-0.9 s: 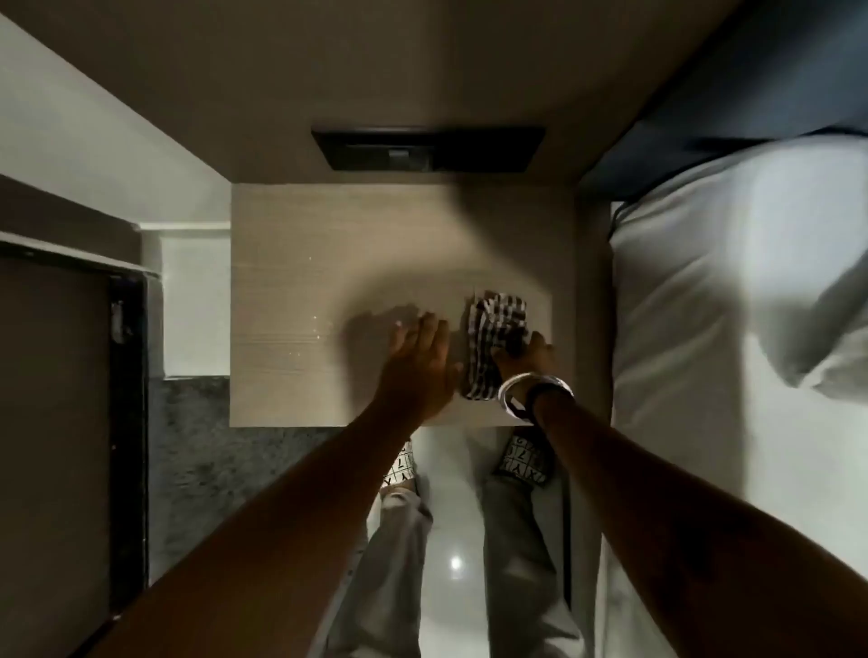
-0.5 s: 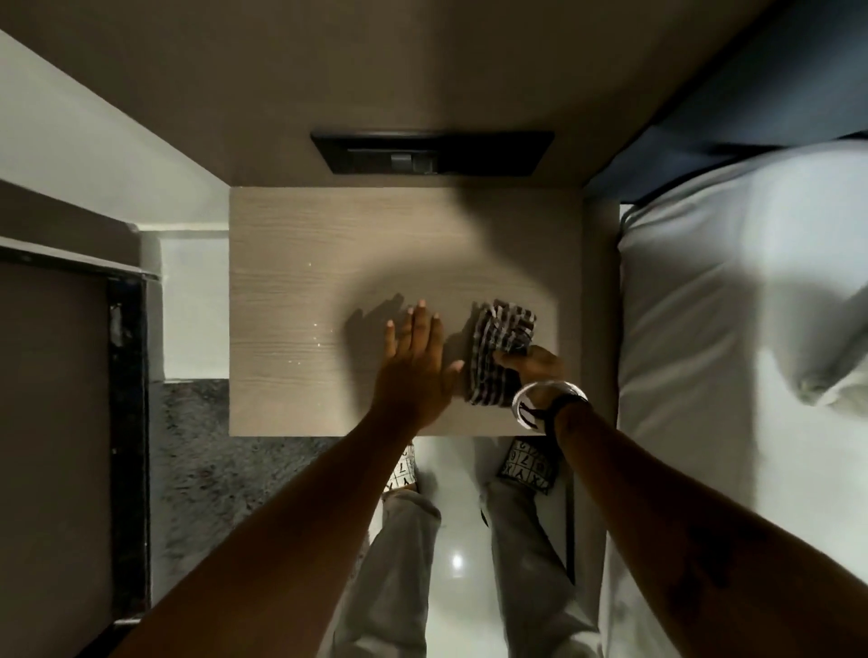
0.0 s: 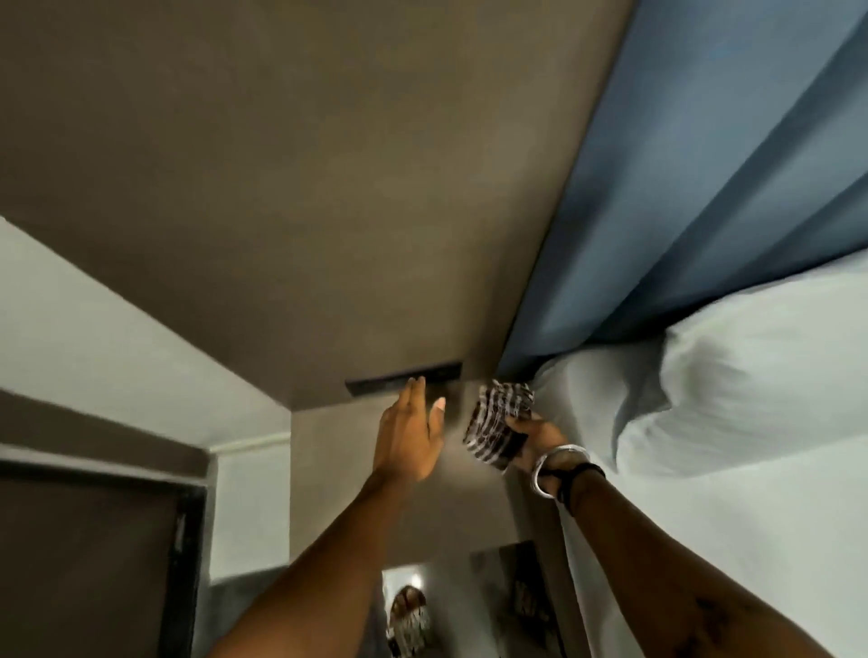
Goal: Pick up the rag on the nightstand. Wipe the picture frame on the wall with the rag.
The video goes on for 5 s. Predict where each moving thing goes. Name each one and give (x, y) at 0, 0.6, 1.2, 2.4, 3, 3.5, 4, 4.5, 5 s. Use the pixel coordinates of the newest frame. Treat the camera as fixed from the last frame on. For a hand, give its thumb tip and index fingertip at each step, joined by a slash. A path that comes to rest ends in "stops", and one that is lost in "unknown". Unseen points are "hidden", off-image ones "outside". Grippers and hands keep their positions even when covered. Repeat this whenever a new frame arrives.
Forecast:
black and white checkered rag: (498, 422) outside hidden hidden hidden hidden hidden hidden hidden

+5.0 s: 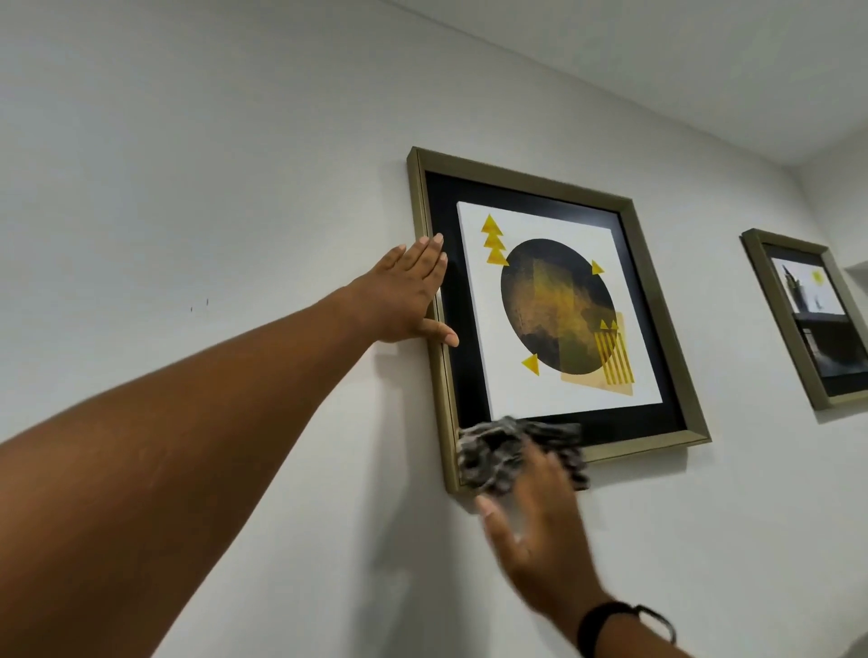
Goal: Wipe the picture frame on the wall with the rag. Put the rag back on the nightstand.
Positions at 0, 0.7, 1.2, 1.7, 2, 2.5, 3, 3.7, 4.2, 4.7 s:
black and white checkered rag: (517, 452) (464, 284) (473, 354) (544, 451) (609, 444) (503, 466) (612, 437) (453, 526) hidden hidden
left hand: (457, 337)/(445, 252) (439, 233)/(436, 205) (480, 309)/(437, 220) (460, 397)/(448, 261) (480, 388)/(450, 260) (477, 388)/(447, 259) (474, 390)/(446, 259) (439, 488)/(402, 377) unknown
right hand: (479, 495)/(501, 450) (416, 320)/(437, 259) (411, 391)/(436, 323) (519, 506)/(531, 451) (562, 462)/(575, 441) (451, 496)/(475, 487) (561, 445)/(586, 459) (460, 598)/(449, 598) unknown

